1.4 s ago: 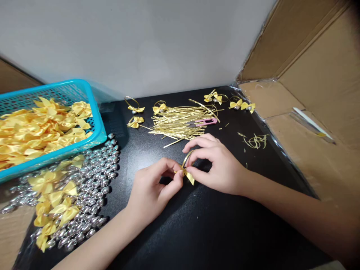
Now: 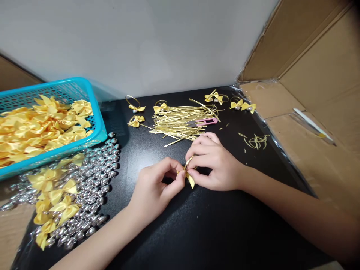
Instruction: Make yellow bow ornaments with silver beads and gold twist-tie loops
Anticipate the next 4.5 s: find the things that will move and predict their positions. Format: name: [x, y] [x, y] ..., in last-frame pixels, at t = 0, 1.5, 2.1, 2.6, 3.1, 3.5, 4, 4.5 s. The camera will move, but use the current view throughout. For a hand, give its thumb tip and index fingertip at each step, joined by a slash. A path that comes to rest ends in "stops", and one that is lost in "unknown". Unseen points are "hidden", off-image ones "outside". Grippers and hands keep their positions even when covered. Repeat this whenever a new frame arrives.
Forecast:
yellow ribbon bow with gold twist-tie loop: [187, 173] [183, 162] [184, 162] [182, 163] stops
left hand: [182, 174]/[182, 179] [187, 170]/[191, 170] [188, 171]/[193, 165] [186, 169]/[192, 162] [184, 168]/[188, 158] [184, 169]/[189, 157] stops
right hand: [190, 169]/[192, 174] [190, 159]/[189, 166] [191, 161]/[189, 169] [190, 164]/[189, 170] [190, 164]/[187, 168] [188, 164]/[187, 168] stops

